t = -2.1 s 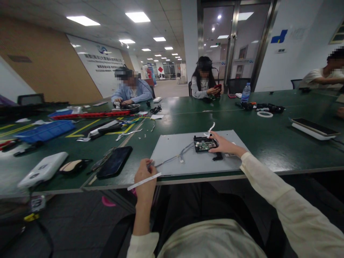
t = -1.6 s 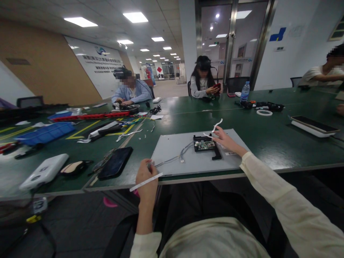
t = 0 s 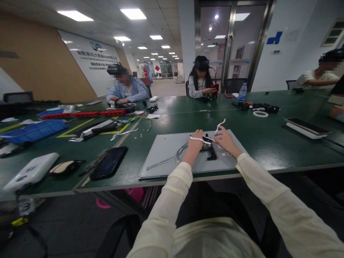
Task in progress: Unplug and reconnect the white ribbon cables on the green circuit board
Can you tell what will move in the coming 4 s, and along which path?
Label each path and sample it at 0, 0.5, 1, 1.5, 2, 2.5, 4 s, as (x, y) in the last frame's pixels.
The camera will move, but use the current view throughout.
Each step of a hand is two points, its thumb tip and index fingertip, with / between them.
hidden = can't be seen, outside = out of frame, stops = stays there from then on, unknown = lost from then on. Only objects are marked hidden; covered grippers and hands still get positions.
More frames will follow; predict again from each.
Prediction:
wavy white ribbon strip: (220, 125) (219, 121) (220, 119) (225, 119) (226, 114) (223, 114) (223, 121)
left hand: (201, 137)/(203, 132) (201, 137)/(201, 131) (201, 137)/(200, 130) (200, 138)/(200, 129) (200, 137)/(199, 128) (200, 132)/(200, 125) (204, 138)/(204, 139)
right hand: (215, 139)/(217, 127) (214, 136)/(217, 123) (214, 134)/(217, 120) (216, 131)/(222, 119) (216, 125)/(225, 113) (212, 128)/(221, 115) (216, 137)/(220, 122)

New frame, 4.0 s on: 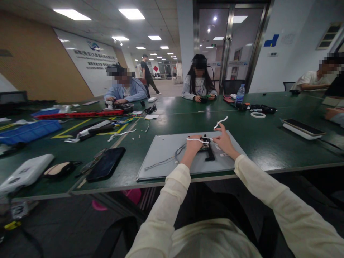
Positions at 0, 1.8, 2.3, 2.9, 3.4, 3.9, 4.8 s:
long white ribbon strip: (197, 140) (200, 136) (196, 135) (192, 146) (195, 157) (198, 156) (200, 157)
wavy white ribbon strip: (220, 122) (215, 126) (214, 133) (207, 140) stops
left hand: (202, 139)/(202, 140) (203, 138)/(202, 139) (201, 135)/(201, 131) (205, 145)/(206, 145) (203, 152)/(206, 148) (206, 153)/(205, 150) (203, 155)/(205, 149)
right hand: (214, 138)/(218, 123) (212, 143)/(214, 129) (216, 133)/(214, 134) (210, 142)/(214, 148) (213, 147)/(213, 150) (214, 148)/(214, 147) (219, 151)/(217, 147)

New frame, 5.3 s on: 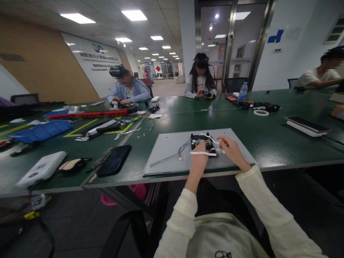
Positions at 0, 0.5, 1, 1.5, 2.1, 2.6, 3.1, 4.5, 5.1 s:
long white ribbon strip: (203, 153) (204, 153) (215, 128) (194, 131) (183, 147) (183, 149) (187, 141) (176, 148) (174, 148)
left hand: (205, 150)/(206, 146) (206, 149)/(206, 147) (204, 150)/(205, 147) (205, 149)/(207, 147) (177, 150)/(179, 147) (180, 155)/(183, 151) (178, 151)/(180, 146) (173, 146)/(168, 139) (170, 145)/(166, 141)
right hand: (221, 142)/(217, 141) (215, 153)/(213, 149) (231, 136)/(231, 133) (207, 139)/(205, 137) (189, 149)/(186, 148) (188, 150)/(185, 150) (187, 150)/(185, 151) (182, 153)/(182, 155) (187, 150)/(185, 155)

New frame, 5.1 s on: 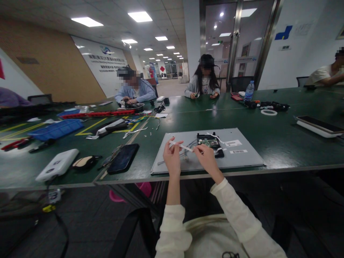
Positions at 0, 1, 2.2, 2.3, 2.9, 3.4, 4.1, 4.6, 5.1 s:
long white ribbon strip: (182, 146) (183, 148) hidden hidden (195, 141) (189, 139) (190, 144) stops
left hand: (178, 143)/(174, 139) (181, 145)/(178, 141) (183, 151)/(179, 139) (184, 151)/(180, 141) (186, 154)/(189, 149) (185, 154)/(189, 151) (186, 154)/(190, 150) (186, 155)/(190, 148) (186, 154)/(186, 142)
right hand: (195, 148)/(193, 153) (192, 157)/(185, 150) (198, 148)/(194, 147) (200, 146)/(196, 145) (198, 144)/(195, 143) (194, 145)/(190, 145) (193, 146)/(192, 148) (194, 146)/(192, 145) (193, 150)/(191, 149)

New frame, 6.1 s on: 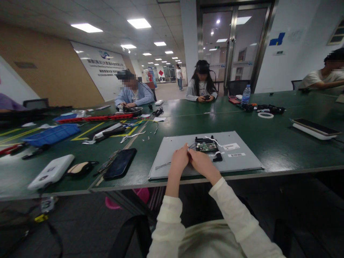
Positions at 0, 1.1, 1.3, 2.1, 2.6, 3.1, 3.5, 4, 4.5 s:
grey flat display panel: (202, 155) (202, 155) (202, 155) (203, 153) (208, 149) (229, 141) (250, 138) (255, 137) (256, 137)
green circuit board in black frame: (206, 145) (206, 145) (206, 145) (206, 145) (209, 141) (226, 134) (244, 133) (251, 133) (253, 132)
long white ribbon strip: hidden hidden hidden hidden (192, 146) (210, 132) (231, 127) (236, 127) (238, 127)
wavy white ribbon strip: (214, 140) (214, 140) (214, 140) (214, 140) (218, 137) (235, 132) (254, 131) (260, 130) (261, 131)
grey wire bundle: (190, 147) (191, 148) (191, 147) (191, 146) (187, 148) (205, 134) (225, 128) (230, 128) (233, 128)
left hand: (186, 154)/(189, 145) (188, 152)/(190, 146) (188, 151)/(190, 145) (189, 150)/(190, 144) (179, 144)/(179, 137) (180, 147)/(183, 143) (181, 148)/(184, 145) (182, 149)/(185, 147) (184, 150)/(186, 148)
right hand: (191, 157)/(189, 156) (182, 179)/(187, 159) (182, 179)/(187, 158) (193, 174)/(189, 162) (193, 164)/(190, 153) (204, 142)/(206, 136) (219, 132)/(223, 130) (225, 138)/(225, 134) (231, 135)/(233, 132)

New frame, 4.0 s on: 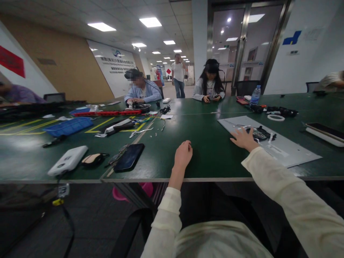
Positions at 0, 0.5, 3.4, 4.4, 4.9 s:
grey flat display panel: (265, 138) (266, 138) (279, 138) stops
green circuit board in black frame: (260, 134) (262, 134) hidden hidden (271, 129)
long white ribbon strip: (246, 128) (248, 127) (254, 125) stops
grey wire bundle: (239, 128) (242, 128) (252, 125) stops
right hand: (232, 138)/(232, 134) (238, 136)/(241, 133) unknown

